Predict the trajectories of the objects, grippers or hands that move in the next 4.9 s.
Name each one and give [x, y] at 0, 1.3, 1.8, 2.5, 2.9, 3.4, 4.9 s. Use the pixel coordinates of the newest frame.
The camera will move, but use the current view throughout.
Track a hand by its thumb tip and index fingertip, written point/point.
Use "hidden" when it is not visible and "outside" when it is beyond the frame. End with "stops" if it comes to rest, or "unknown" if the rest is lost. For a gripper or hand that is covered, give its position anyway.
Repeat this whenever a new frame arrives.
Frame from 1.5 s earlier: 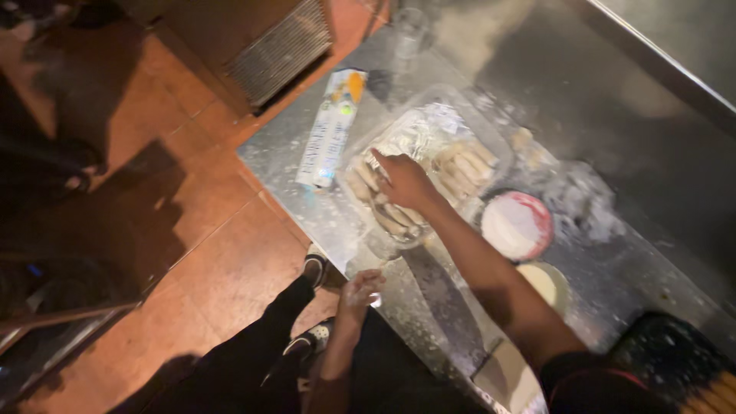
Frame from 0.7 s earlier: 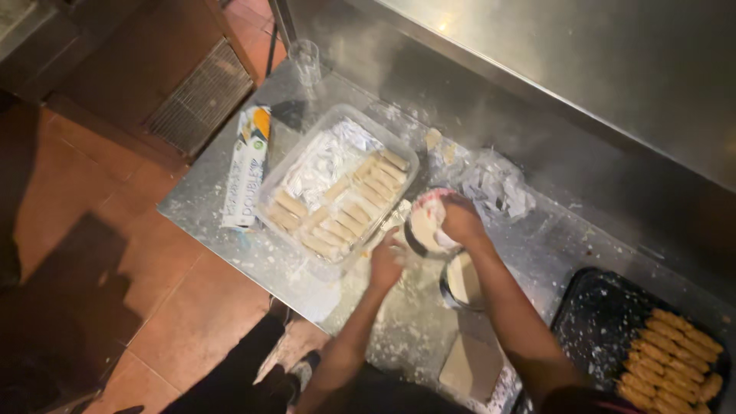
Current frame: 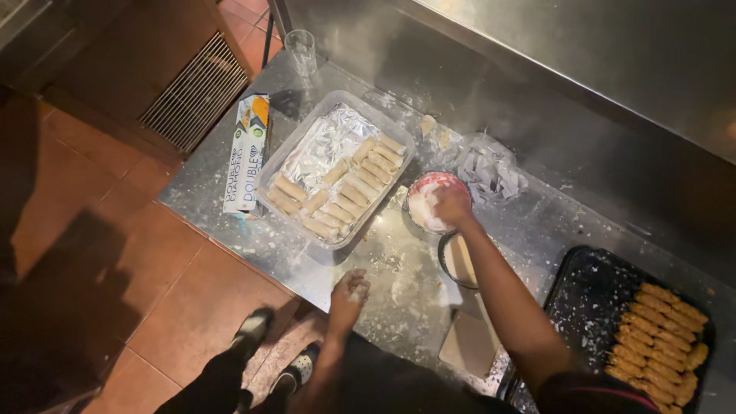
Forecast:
red bowl of flour: [437, 201] [443, 215] stops
left hand: [364, 284]/[364, 273] [377, 316]/[383, 307] [376, 323]/[384, 313] [403, 338]/[411, 330] [434, 338]/[441, 333] [429, 347]/[436, 341] [456, 390]/[454, 382]
right hand: [432, 209]/[436, 200] [455, 296]/[462, 282] [440, 346]/[470, 333] outside outside outside outside

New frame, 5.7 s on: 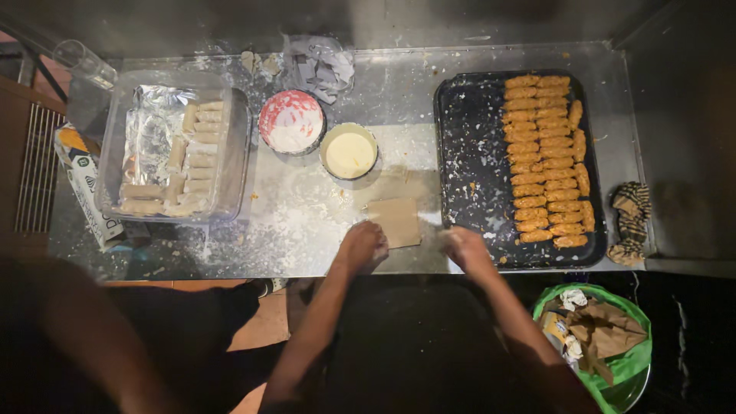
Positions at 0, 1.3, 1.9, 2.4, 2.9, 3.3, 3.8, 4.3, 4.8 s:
right hand: [444, 234]/[447, 245] [406, 230]/[399, 222] [407, 237]/[404, 233] [405, 239]/[401, 232] [403, 238]/[403, 236] [403, 240]/[403, 237] [402, 239]/[399, 232] [401, 237]/[403, 237] [400, 238]/[402, 238]

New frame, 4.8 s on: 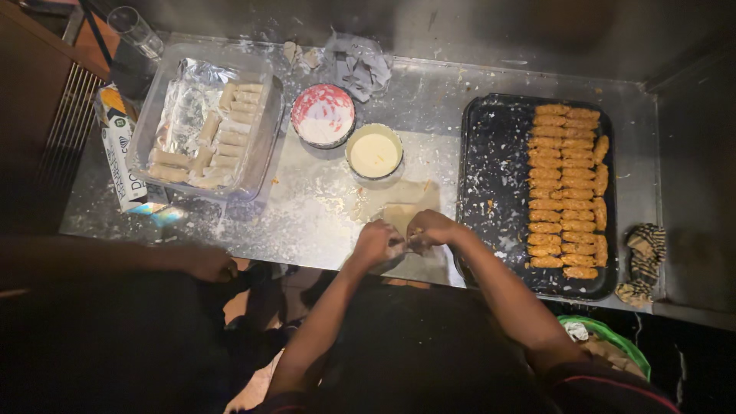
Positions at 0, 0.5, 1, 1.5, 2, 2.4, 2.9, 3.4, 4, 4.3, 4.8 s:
left hand: [404, 249]/[400, 240] [400, 247]/[397, 243] [403, 248]/[399, 244] [413, 251]/[408, 245] [417, 242]/[418, 238] [418, 241]/[416, 236] [405, 249]/[401, 244] [397, 251]/[396, 244] [392, 247]/[394, 236] [396, 247]/[397, 235] [401, 243]/[398, 231]
right hand: [414, 244]/[415, 245] [434, 250]/[434, 240] [429, 253]/[430, 250] [431, 253]/[431, 252] [429, 256]/[431, 253] [422, 247]/[422, 238] [421, 248]/[421, 244] [432, 244]/[428, 225] [424, 248]/[412, 232] [420, 250]/[412, 236] [408, 251]/[406, 238]

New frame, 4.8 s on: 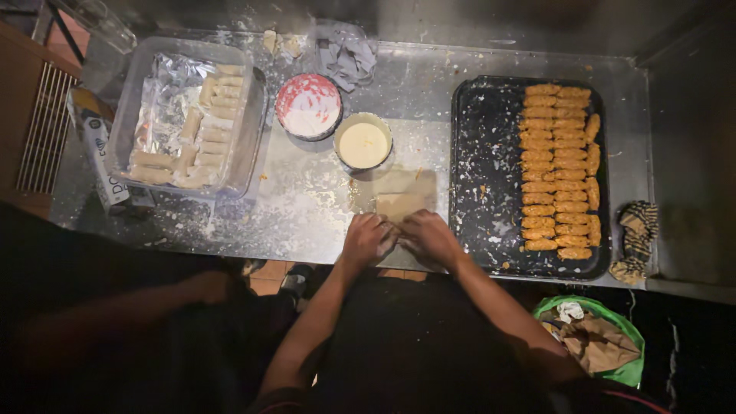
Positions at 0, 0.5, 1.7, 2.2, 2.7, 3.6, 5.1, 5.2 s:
spring roll wrapper: [399, 213] [397, 213] [377, 186] [346, 195] [334, 173] [366, 181] stops
left hand: [395, 236]/[392, 225] [395, 228]/[392, 218] [351, 213]/[354, 206] [337, 177]/[344, 173] [355, 172]/[348, 171] [383, 186]/[376, 168] [384, 184]/[379, 173] [382, 185]/[377, 179]
right hand: [403, 244]/[400, 231] [399, 227]/[399, 224] [392, 198]/[389, 181] [363, 170]/[359, 152] [363, 172]/[355, 146] [368, 196]/[368, 175] [387, 197]/[373, 173] [391, 189]/[380, 164]

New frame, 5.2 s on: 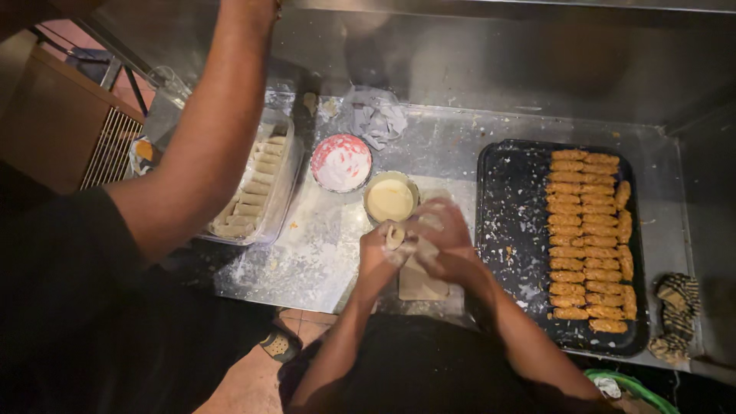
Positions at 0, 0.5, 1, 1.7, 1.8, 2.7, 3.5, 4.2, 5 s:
spring roll wrapper: [394, 237] [377, 229] [397, 231] [388, 230] [379, 249] [389, 235] [392, 243] [376, 230] [361, 217]
left hand: [408, 244]/[403, 238] [395, 232]/[387, 230] [405, 235]/[398, 213] [404, 250]/[399, 218] [396, 250]/[390, 217] [397, 255]/[387, 193] [398, 254]/[388, 194] [410, 269]/[427, 252] [373, 223]/[367, 207]
right hand: [416, 250]/[407, 226] [401, 219]/[395, 201] [405, 231]/[403, 223] [405, 241]/[397, 219] [405, 216]/[399, 203] [416, 226]/[403, 212] [403, 257]/[399, 236] [416, 235]/[398, 236] [387, 211]/[391, 201]

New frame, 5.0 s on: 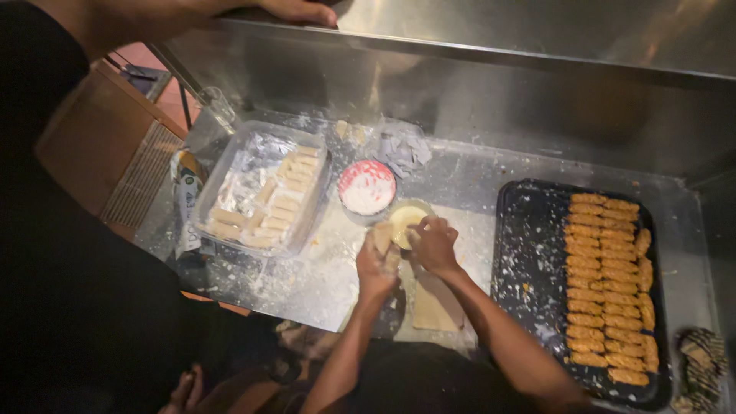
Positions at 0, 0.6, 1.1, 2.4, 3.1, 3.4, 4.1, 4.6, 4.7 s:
spring roll wrapper: [383, 239] [404, 252] [409, 250] [396, 245] [404, 247] [400, 264] [401, 278] [406, 275] [408, 275]
left hand: [394, 246]/[389, 231] [419, 255]/[418, 243] [426, 255]/[421, 244] [411, 250]/[404, 233] [418, 261]/[418, 231] [409, 274]/[420, 221] [401, 263]/[415, 222] [404, 239]/[424, 238] [406, 237]/[425, 241]
right hand: [406, 237]/[410, 228] [413, 260]/[408, 245] [425, 280]/[423, 252] [425, 233]/[417, 231] [416, 263]/[406, 249] [420, 257]/[404, 240] [413, 269]/[405, 254] [417, 283]/[411, 251] [420, 291]/[414, 246]

